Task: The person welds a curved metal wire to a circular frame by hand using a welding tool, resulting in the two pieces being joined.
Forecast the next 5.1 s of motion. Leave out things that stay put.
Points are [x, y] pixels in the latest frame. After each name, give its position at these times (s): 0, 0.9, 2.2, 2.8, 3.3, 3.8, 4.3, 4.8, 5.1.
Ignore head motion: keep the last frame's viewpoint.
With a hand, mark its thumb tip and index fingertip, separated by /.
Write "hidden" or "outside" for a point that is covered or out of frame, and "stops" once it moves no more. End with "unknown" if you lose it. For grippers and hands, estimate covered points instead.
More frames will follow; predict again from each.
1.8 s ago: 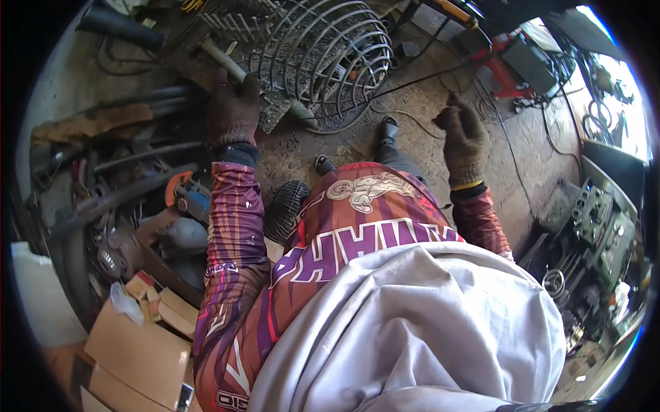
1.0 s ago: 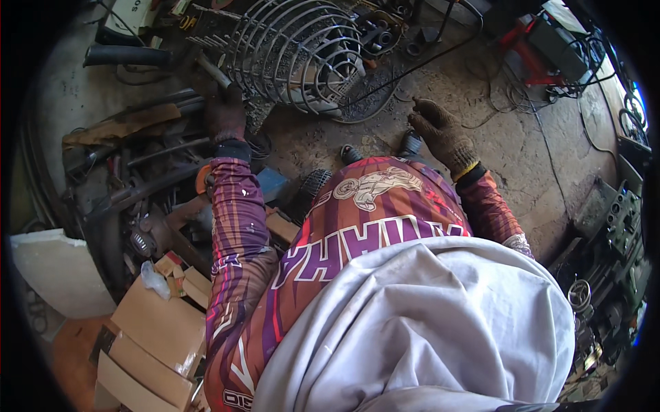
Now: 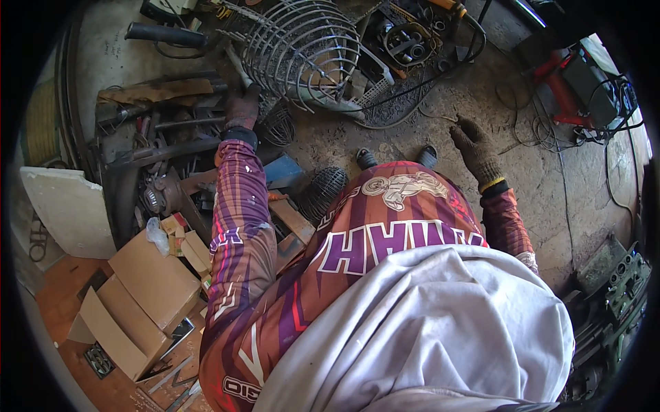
metal hammer: [237, 65] [237, 68] [234, 66] [235, 66] [233, 66] [195, 113] [409, 101] [345, 134] [350, 132]
left hand: [256, 85]/[243, 73] [256, 85]/[243, 79] [248, 82]/[234, 82] [249, 79]/[237, 86] [242, 78]/[236, 84] [236, 125]/[235, 123] [346, 164]/[352, 131] [268, 34]/[257, 17] [263, 33]/[263, 15]
right hand: [453, 129]/[456, 122] [451, 131]/[454, 122] [449, 135]/[454, 129] [450, 137]/[457, 130] [451, 139]/[456, 130] [423, 130]/[424, 118] [393, 104]/[395, 88] [331, 132]/[335, 125] [338, 129]/[341, 121]

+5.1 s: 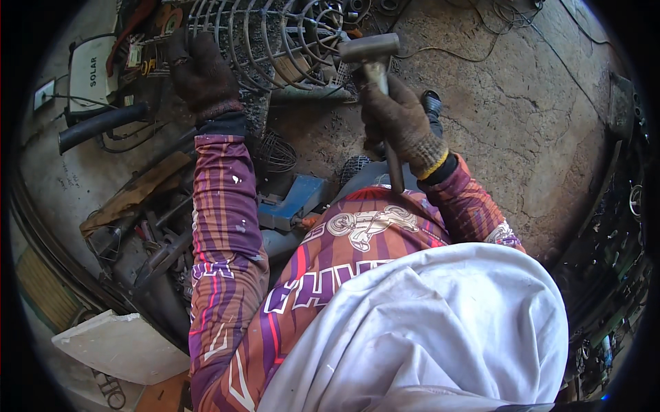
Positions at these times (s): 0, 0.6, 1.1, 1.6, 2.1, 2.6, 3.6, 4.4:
metal hammer: [377, 84] [400, 73] [364, 83] [361, 94] [380, 74] [415, 94] [421, 75] [358, 81]
domed wire cage frame: [273, 37] [273, 41] [272, 37] [270, 38] [267, 40] [269, 39] [251, 53] [264, 49]
left hand: [202, 33]/[189, 25] [198, 35]/[201, 35] [198, 32]/[204, 38] [199, 32]/[205, 41] [197, 37]/[204, 41] [199, 36]/[203, 36] [178, 59]/[177, 63] [194, 40]/[194, 50]
right hand: [365, 87]/[357, 82] [388, 74]/[373, 74] [352, 87]/[345, 86] [348, 99]/[342, 99] [366, 74]/[357, 74] [407, 94]/[398, 93] [414, 79]/[402, 75] [344, 89]/[340, 79]

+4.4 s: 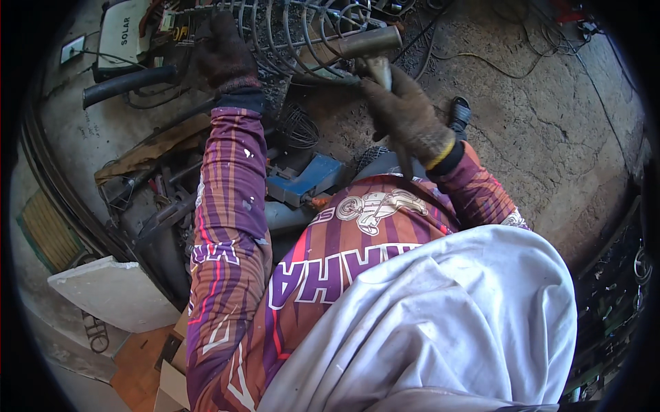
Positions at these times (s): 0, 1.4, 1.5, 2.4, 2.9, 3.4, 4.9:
metal hammer: [381, 77] [386, 84] [397, 82] [381, 98] [357, 92] [357, 91] [361, 101]
domed wire cage frame: [294, 31] [307, 28] stops
left hand: [223, 15]/[225, 23] [234, 2]/[236, 11] [233, 1]/[232, 11] [232, 7]/[233, 28] [234, 3]/[238, 14] [236, 2]/[238, 10] [237, 0]/[242, 16]
right hand: [363, 83]/[364, 72] [363, 88]/[364, 74] [375, 84]/[375, 70] [362, 107]/[365, 94] [339, 95]/[342, 76] [333, 94]/[339, 70] [343, 107]/[349, 91]

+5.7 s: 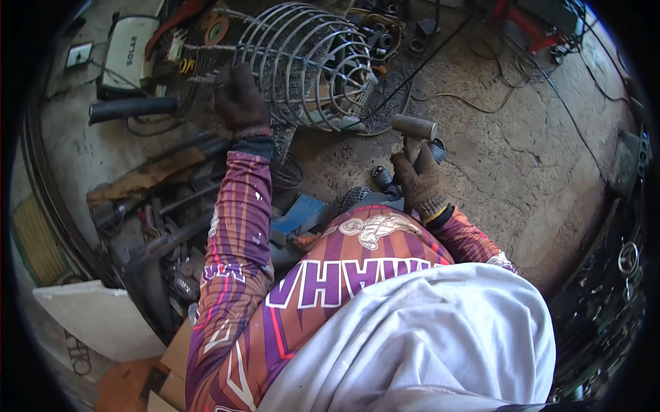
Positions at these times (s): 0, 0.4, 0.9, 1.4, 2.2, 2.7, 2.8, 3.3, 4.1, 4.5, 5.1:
metal hammer: [411, 149] [423, 140] [427, 141] [402, 150] [224, 149] [224, 120] [225, 118] [231, 117] [217, 126] stops
left hand: [242, 66]/[241, 66] [239, 67]/[238, 65] [251, 62]/[240, 59] [369, 183]/[365, 163] [260, 162]/[261, 162] [245, 124]/[246, 126] [245, 120]/[247, 122] [254, 119]/[241, 124] [264, 99]/[234, 88] [268, 88]/[237, 72] [281, 104]/[230, 85]
right hand: [394, 158]/[401, 145] [409, 149]/[414, 142] [414, 149]/[415, 138] [390, 149]/[396, 125] [417, 180]/[423, 169] [427, 176]/[434, 170] [427, 176]/[434, 170] [403, 172]/[412, 161] [339, 127]/[348, 112] [333, 119]/[341, 105] [368, 129]/[373, 120]

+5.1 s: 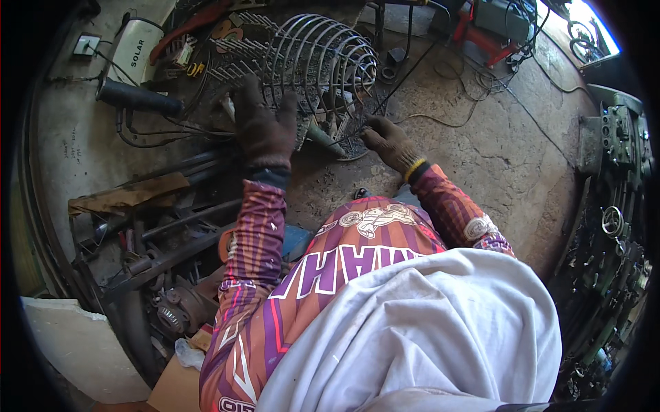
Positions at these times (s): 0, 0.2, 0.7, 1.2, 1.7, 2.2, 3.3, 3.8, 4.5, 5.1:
domed wire cage frame: [319, 68] [316, 66] [316, 62] [313, 61] [308, 61] [306, 60] [308, 49] [308, 49] [308, 49] hidden
welding electrode holder: hidden hidden hidden hidden hidden hidden outside outside outside [444, 14]
left hand: [298, 98]/[253, 77] [331, 113]/[283, 85] [340, 108]/[297, 83] [322, 124]/[268, 106] [320, 124]/[264, 117] [313, 129]/[260, 119] [318, 161]/[296, 159] [338, 103]/[324, 102] [456, 8]/[456, 12] outside
right hand: [366, 131]/[366, 126] [409, 152]/[410, 155] [454, 207]/[459, 184] [448, 99]/[449, 110] [434, 96]/[435, 106] [447, 14]/[443, 17] outside outside [469, 30]/[451, 19] [455, 31]/[454, 15]

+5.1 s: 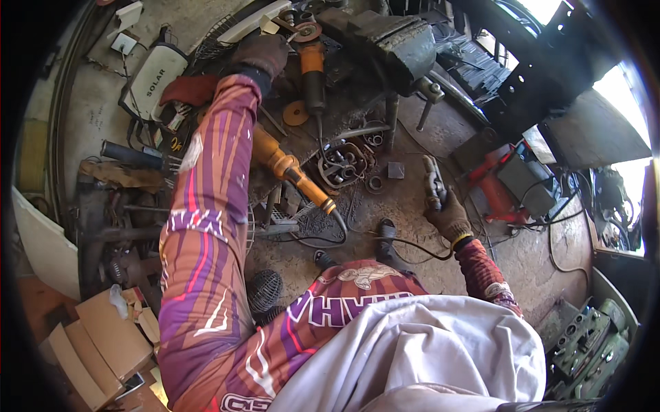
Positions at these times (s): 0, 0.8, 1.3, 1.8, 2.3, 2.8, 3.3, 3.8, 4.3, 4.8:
welding electrode holder: [434, 184] [444, 196] [445, 197] [452, 205] [455, 203] [455, 214] [461, 220] [460, 216] [458, 217] [441, 187]
left hand: [287, 45]/[282, 41] [280, 43]/[268, 44] [270, 45]/[259, 44] [273, 42]/[264, 45] [273, 40]/[263, 43] [273, 40]/[266, 44] [279, 38]/[271, 41] [290, 44]/[282, 43] [299, 30]/[291, 21] [167, 149]/[190, 123]
right hand: [425, 213]/[450, 186] [434, 220]/[458, 205] [435, 220]/[458, 210] [437, 227]/[461, 220] [440, 225]/[466, 218] [438, 234]/[458, 229] [444, 237]/[461, 233] [441, 232]/[455, 225] [444, 236]/[458, 227] [432, 218]/[436, 201]

